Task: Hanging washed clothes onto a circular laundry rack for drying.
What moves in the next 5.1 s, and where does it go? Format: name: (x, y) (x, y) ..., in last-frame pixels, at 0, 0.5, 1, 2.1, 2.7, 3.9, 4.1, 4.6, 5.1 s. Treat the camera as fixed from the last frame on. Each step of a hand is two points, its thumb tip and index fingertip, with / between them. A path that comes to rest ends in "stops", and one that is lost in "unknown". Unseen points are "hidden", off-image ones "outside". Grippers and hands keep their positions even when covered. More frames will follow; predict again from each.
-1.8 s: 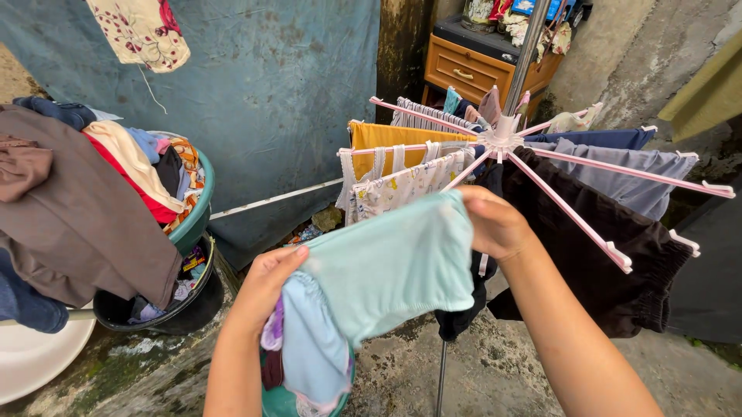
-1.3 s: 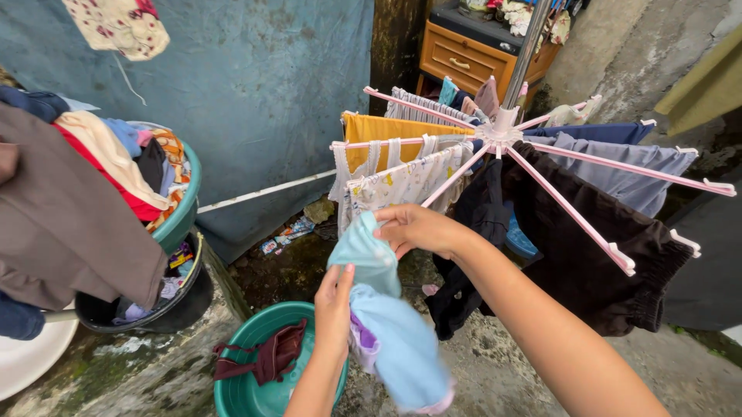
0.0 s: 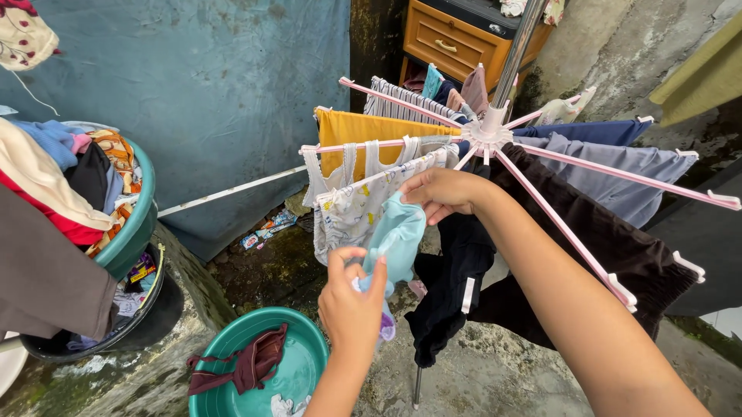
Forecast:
mint green underwear: (397, 237) (394, 238) (448, 181) (468, 221) stops
blue underwear with purple trim: (380, 315) (391, 323) (402, 332) outside outside outside (350, 416) (434, 281) (414, 286)
white underwear with pink print: hidden (311, 318) hidden outside outside outside (309, 406) (383, 340) (339, 332)
left hand: (382, 261)/(366, 256) (389, 272)/(378, 257) (387, 266)/(376, 243) (273, 413)/(279, 369) (248, 374)/(264, 345) (338, 326)/(341, 303) (317, 336)/(324, 307) (391, 247)/(376, 244) (391, 253)/(377, 253)
right hand: (403, 200)/(400, 205) (402, 189)/(398, 195) (486, 131)/(495, 112) (322, 352)/(309, 342) (353, 290)/(351, 291) (362, 313)/(348, 314) (377, 247)/(364, 252) (431, 176)/(434, 177) (414, 203)/(417, 198)

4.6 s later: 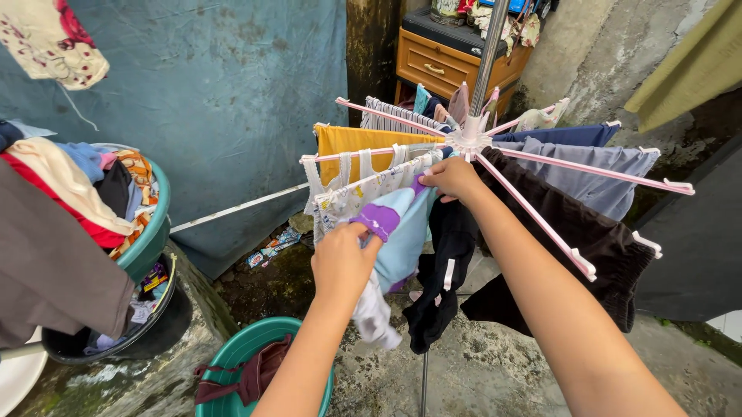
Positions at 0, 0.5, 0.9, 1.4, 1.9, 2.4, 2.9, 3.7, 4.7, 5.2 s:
blue underwear with purple trim: (397, 232) (383, 242) (406, 232) (394, 246) (346, 192) stops
white underwear with pink print: (373, 315) (336, 308) (354, 300) (339, 322) (257, 337) (343, 300) (355, 290) (391, 311) (336, 307) (394, 234)
left hand: (379, 234)/(368, 233) (380, 240)/(369, 241) (371, 255)/(373, 237) (363, 277)/(365, 267) (274, 301)/(258, 297) (319, 307)/(342, 257) (346, 265)/(357, 257) (355, 270)/(377, 265) (316, 295)/(304, 249) (419, 275)/(374, 232)
right hand: (418, 180)/(421, 182) (403, 203)/(405, 199) (392, 252)/(397, 229) (365, 264)/(384, 261) (459, 261)/(482, 270) (423, 252)/(448, 260) (366, 321)/(358, 316) (398, 273)/(378, 264) (371, 247)/(351, 251) (418, 202)/(419, 204)

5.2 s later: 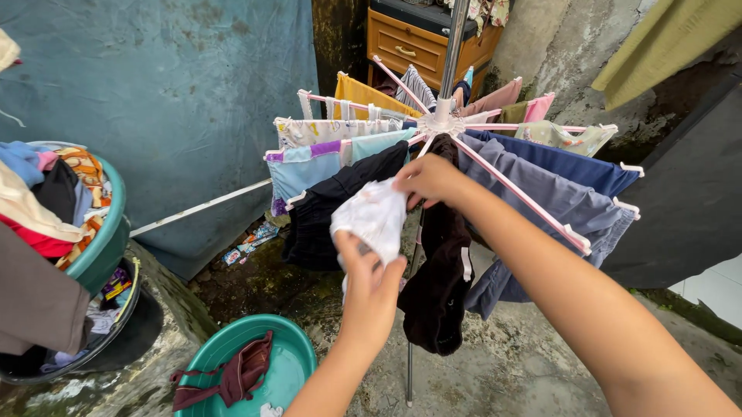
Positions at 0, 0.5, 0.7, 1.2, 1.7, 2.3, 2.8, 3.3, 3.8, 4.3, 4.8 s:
white underwear with pink print: (371, 220) (420, 187) (416, 195) (431, 168) stops
white dotted underwear: (271, 411) (271, 411) (271, 411) (271, 411) outside (235, 389) (241, 326) (313, 297) (382, 269) (427, 205) (421, 213)
left hand: (398, 259)/(347, 218) (407, 198)/(394, 169) (300, 196)/(291, 177) (215, 401)/(214, 385) outside outside/(214, 414) (188, 352)/(214, 345) (246, 318)/(193, 284) (387, 324)/(294, 272) (405, 227)/(392, 186) (405, 217)/(401, 197)
right hand: (394, 186)/(395, 188) (438, 159)/(435, 155) (436, 150)/(439, 128) (281, 396)/(277, 382) outside (252, 349)/(256, 349) (250, 298)/(215, 280) (370, 230)/(359, 246) (403, 201)/(392, 197) (444, 161)/(436, 146) (393, 246)/(419, 210)

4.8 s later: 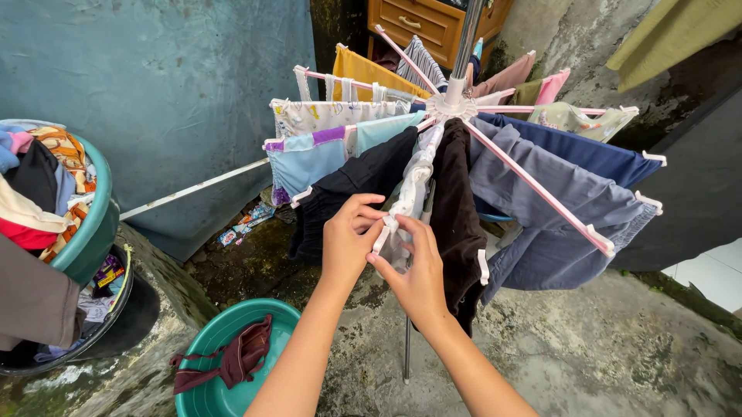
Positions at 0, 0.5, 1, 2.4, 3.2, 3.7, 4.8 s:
white dotted underwear: (405, 212) (396, 220) (391, 259) stops
maroon bra: (235, 354) (235, 354) (235, 354) (220, 384) outside outside (617, 263)
left hand: (385, 221)/(381, 200) (379, 260)/(376, 220) (271, 260)/(225, 223) outside/(268, 416) outside (667, 336)/(662, 313) (564, 285)/(554, 265)
right hand: (370, 257)/(399, 217) (379, 257)/(396, 247) (278, 270)/(260, 228) (246, 360)/(243, 363) (621, 400)/(592, 389) (725, 332)/(663, 302) (614, 316)/(597, 270)

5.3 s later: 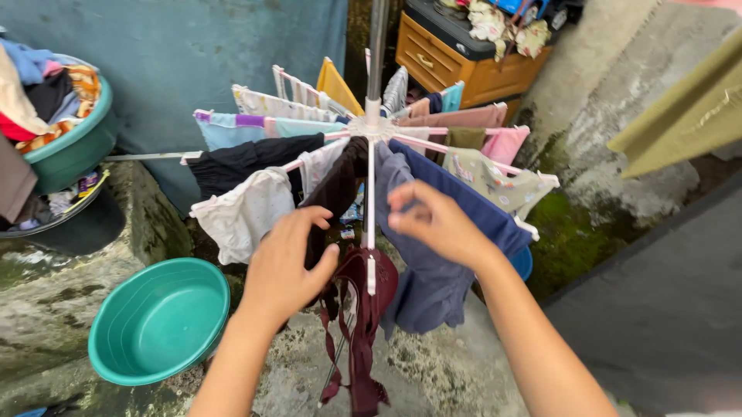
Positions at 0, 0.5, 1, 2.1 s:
pink circular drying rack: (371, 126) (370, 142) (380, 159) (393, 147)
left hand: (331, 250)/(323, 216) (329, 257)/(317, 233) (361, 278)/(358, 264) (327, 275)/(323, 257)
right hand: (392, 225)/(393, 205) (363, 133)/(389, 109) (380, 154)/(398, 137) (396, 239)/(425, 196)

